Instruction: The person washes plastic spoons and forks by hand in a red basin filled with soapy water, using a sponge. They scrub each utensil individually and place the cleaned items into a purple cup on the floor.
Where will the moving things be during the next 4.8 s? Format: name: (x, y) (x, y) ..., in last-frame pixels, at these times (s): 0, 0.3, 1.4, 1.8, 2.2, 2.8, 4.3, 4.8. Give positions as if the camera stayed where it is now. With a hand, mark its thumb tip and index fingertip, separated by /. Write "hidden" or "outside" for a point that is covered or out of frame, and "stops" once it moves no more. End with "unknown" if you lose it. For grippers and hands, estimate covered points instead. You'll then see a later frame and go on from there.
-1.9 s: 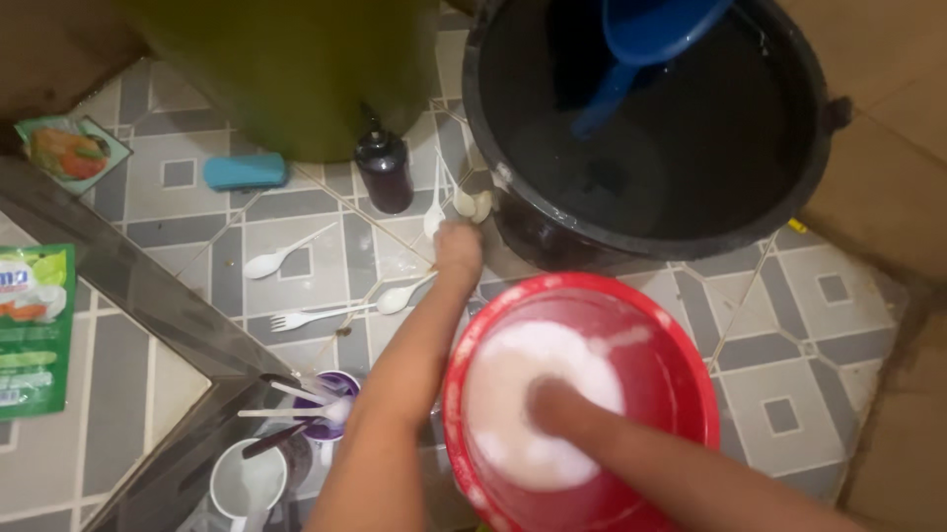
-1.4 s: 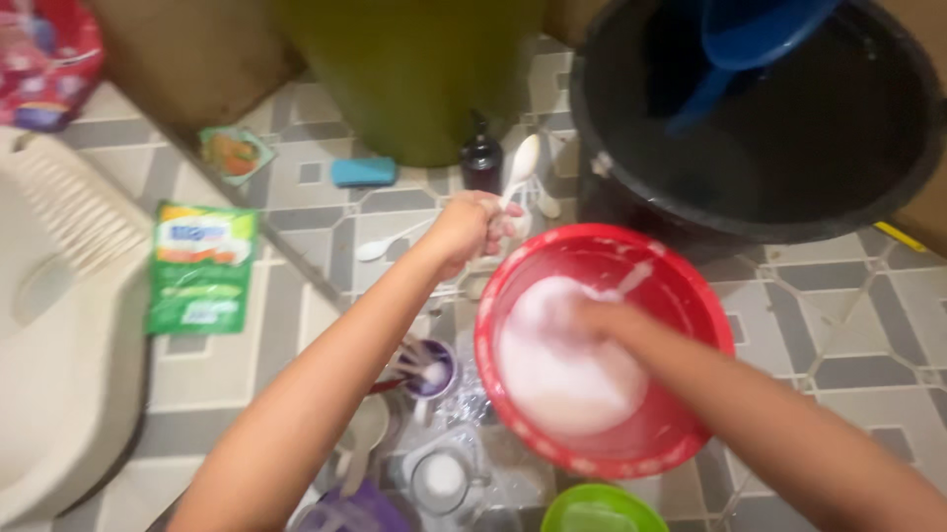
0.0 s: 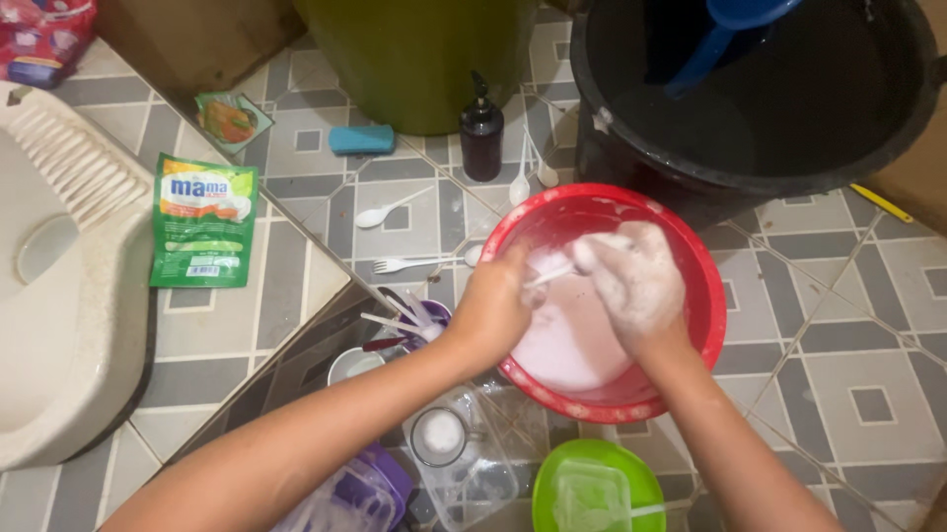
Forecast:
orange and pink sponge: (614, 266) (621, 265) (596, 265) (627, 252) (604, 229) hidden (593, 245) (627, 241)
long white plastic spoon: (553, 273) (564, 266) (555, 251) (571, 260) (551, 248) (547, 241) (584, 266) (586, 279)
left hand: (536, 291)/(539, 241) (522, 297)/(537, 214) (535, 280)/(544, 284) (542, 290)/(549, 292) (521, 276)/(525, 276) (520, 272)/(526, 277) (558, 290)/(561, 298) (560, 298)/(554, 303)
right hand: (580, 275)/(575, 251) (591, 273)/(585, 245) (577, 254)/(574, 237) (600, 246)/(593, 230) (612, 231)/(602, 218) (533, 349)/(536, 347) (651, 213)/(596, 225) (618, 233)/(612, 226)

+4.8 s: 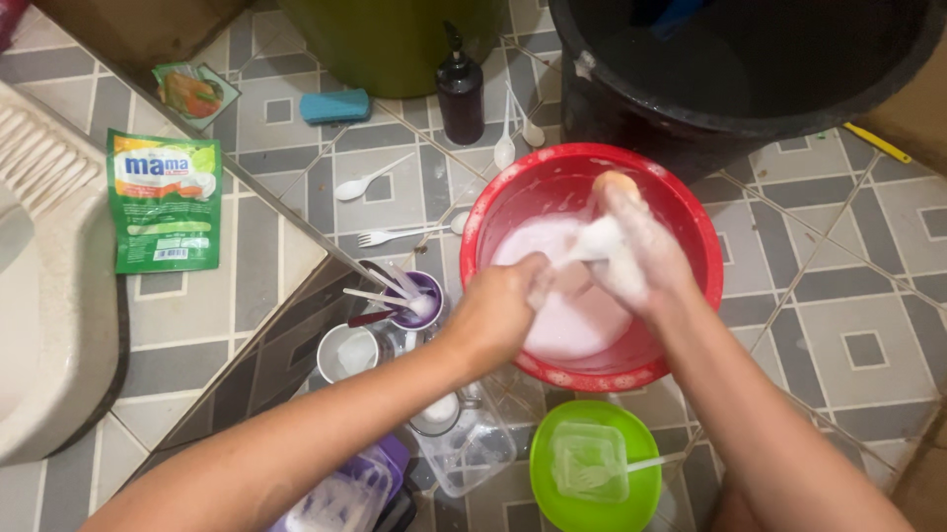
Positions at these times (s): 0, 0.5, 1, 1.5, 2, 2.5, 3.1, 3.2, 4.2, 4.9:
orange and pink sponge: (618, 207) (647, 198) (576, 258) (582, 248) (552, 266) (621, 210) (631, 204) (631, 202) (610, 209) (601, 242)
long white plastic spoon: (577, 250) (561, 240) (546, 227) (546, 226) (550, 228) (555, 228) (580, 238) (569, 222) (588, 236) (563, 227)
left hand: (551, 271)/(545, 277) (519, 266)/(512, 264) (525, 261)/(526, 260) (524, 261)/(526, 257) (524, 261)/(525, 262) (524, 265)/(530, 268) (543, 270)/(544, 274) (539, 265)/(541, 262) (554, 274)/(558, 262) (534, 262)/(533, 263)
right hand: (609, 199)/(602, 192) (676, 174)/(650, 174) (577, 229)/(573, 206) (579, 232)/(574, 209) (558, 241)/(547, 213) (629, 188)/(614, 176) (645, 175)/(618, 177) (643, 181)/(605, 186) (645, 169)/(623, 191) (570, 242)/(564, 232)

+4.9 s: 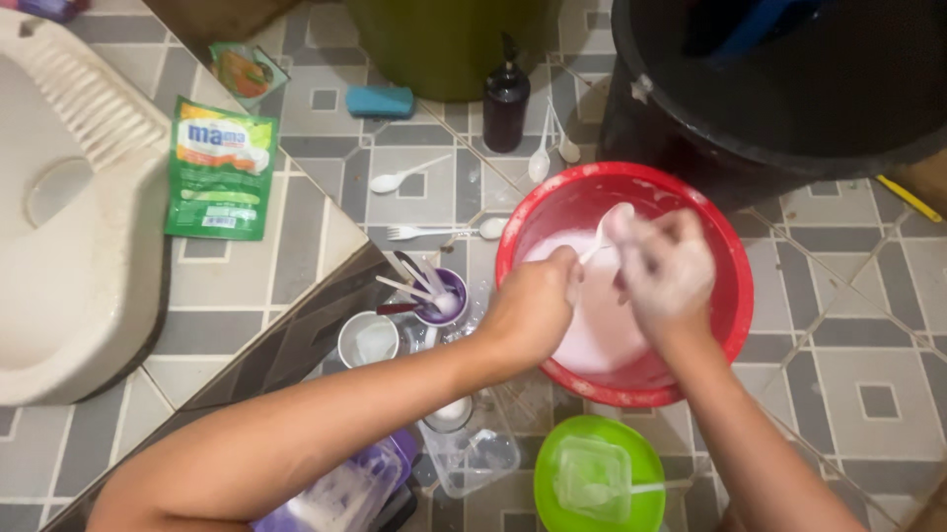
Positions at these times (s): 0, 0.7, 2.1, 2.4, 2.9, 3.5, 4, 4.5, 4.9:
orange and pink sponge: (639, 257) (648, 224) hidden hidden hidden (673, 195) (589, 205) (594, 190) (614, 182)
long white plastic spoon: (599, 239) (601, 260) (393, 319) stops
white plastic spoon: (540, 151) (540, 151) hidden (524, 137) (584, 104) (618, 249) (598, 256) (623, 260) (637, 263)
left hand: (570, 268)/(568, 270) (576, 288)/(579, 280) (511, 157)/(515, 153) (512, 163)/(516, 160) (569, 135)/(565, 107) (589, 197)/(578, 187) (592, 258)/(578, 234) (587, 293)/(593, 264) (589, 301)/(598, 281)
right hand: (609, 254)/(603, 243) (637, 190)/(630, 198) (569, 324)/(581, 317) (574, 322)/(584, 316) (579, 299)/(587, 293) (683, 180)/(679, 170) (570, 204)/(569, 186) (563, 194)/(554, 191) (577, 182)/(575, 186)

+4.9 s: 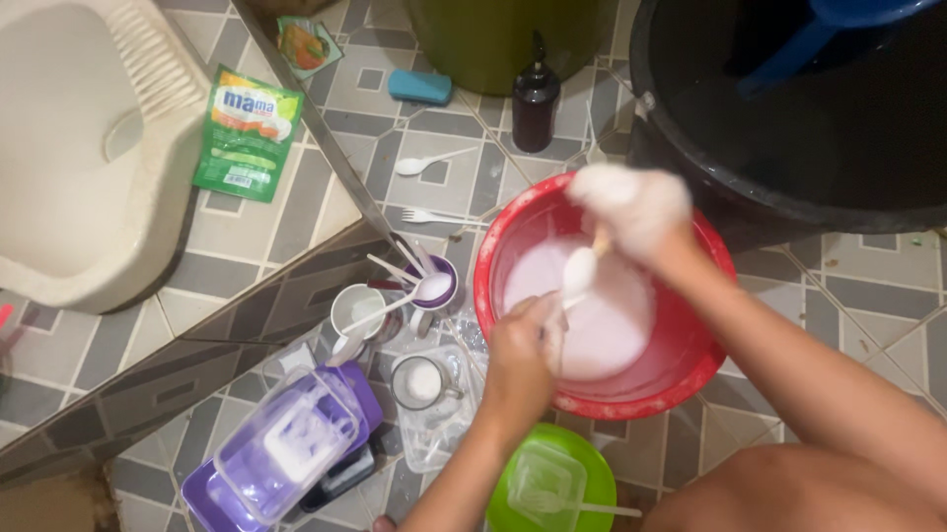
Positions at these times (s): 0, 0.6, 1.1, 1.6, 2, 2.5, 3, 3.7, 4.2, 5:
orange and pink sponge: (607, 204) (599, 194) (596, 254) (615, 238) (595, 269) (594, 273) (594, 268) (622, 218) (605, 244) (592, 245)
white plastic spoon: (573, 287) (567, 276) (547, 249) (553, 245) (555, 242) (563, 247) (561, 249) (562, 247) (566, 288) (528, 248)
left hand: (555, 316)/(569, 299) (554, 300)/(569, 305) (541, 292)/(552, 291) (541, 285)/(547, 267) (543, 280)/(550, 262) (551, 291)/(560, 285) (548, 288)/(555, 275) (549, 278)/(556, 284) (570, 298)/(576, 293) (515, 307)/(514, 279)
right hand: (568, 199)/(569, 202) (589, 180)/(599, 180) (581, 280)/(558, 265) (596, 257)/(574, 248) (592, 271)/(570, 260) (593, 264)/(565, 264) (581, 268)/(559, 258) (591, 253)/(584, 239) (575, 264)/(570, 246) (533, 344)/(517, 339)

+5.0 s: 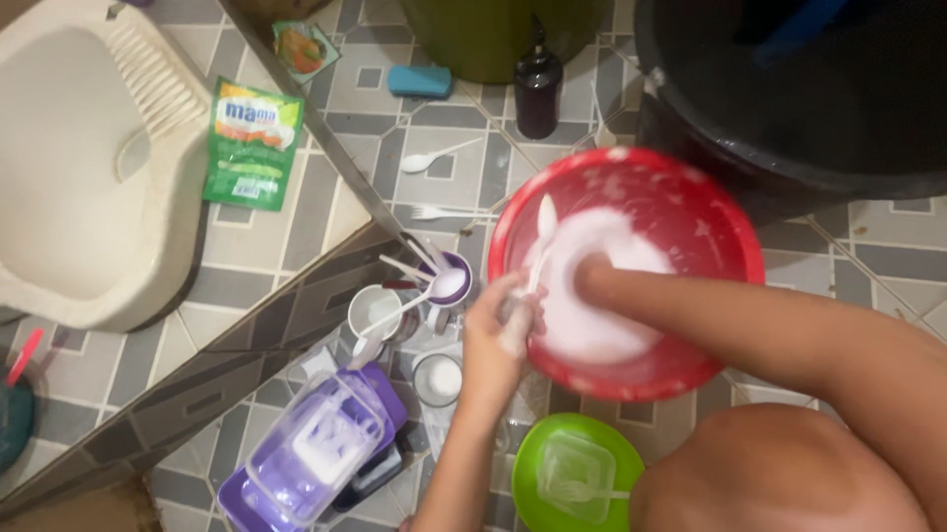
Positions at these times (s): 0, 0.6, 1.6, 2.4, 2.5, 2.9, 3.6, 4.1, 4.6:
orange and pink sponge: (605, 234) (592, 235) (634, 231) (624, 245) (628, 227) (600, 271) (640, 228) (603, 265) (620, 252)
white plastic spoon: (542, 241) (562, 285) (583, 241) (575, 254) (581, 255) (577, 238) (584, 234) (581, 228) (575, 239)
left hand: (531, 301)/(529, 272) (564, 288)/(570, 275) (555, 295)/(569, 270) (555, 295)/(565, 290) (557, 294)/(555, 268) (556, 284)/(559, 268) (550, 285)/(563, 282) (551, 286)/(561, 273) (556, 291)/(563, 275)
right hand: (553, 337)/(537, 333) (595, 262)/(570, 225) (590, 258)/(580, 232) (596, 253)/(574, 231) (597, 247)/(576, 224) (603, 256)/(578, 235) (616, 257)/(585, 240) (594, 269)/(573, 249) (598, 250)/(578, 221)

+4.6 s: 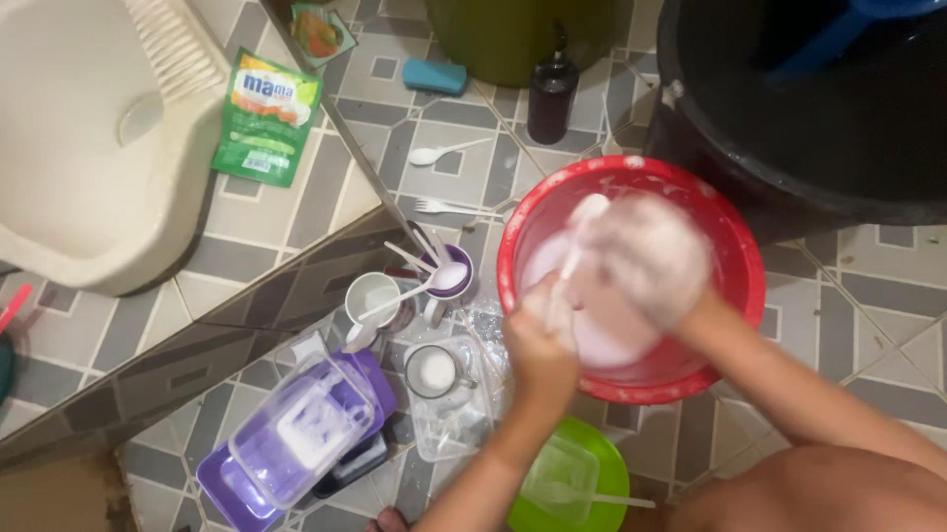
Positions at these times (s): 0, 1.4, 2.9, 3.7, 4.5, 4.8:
orange and pink sponge: (629, 251) (610, 215) hidden hidden hidden (640, 197)
white plastic spoon: (579, 236) (588, 259) hidden (408, 296) stops
cream plastic spoon: (610, 139) (610, 139) (610, 139) (624, 132) (541, 82) (531, 144)
left hand: (561, 287)/(568, 271) (572, 294)/(575, 278) (488, 156)/(490, 158) (612, 157)/(612, 159) (519, 126)/(517, 110) (521, 199)/(528, 182)
right hand: (607, 248)/(590, 217) (633, 223)/(631, 191) (584, 328)/(586, 322) (592, 338)/(585, 331) (543, 281)/(527, 271) (625, 235)/(600, 210)

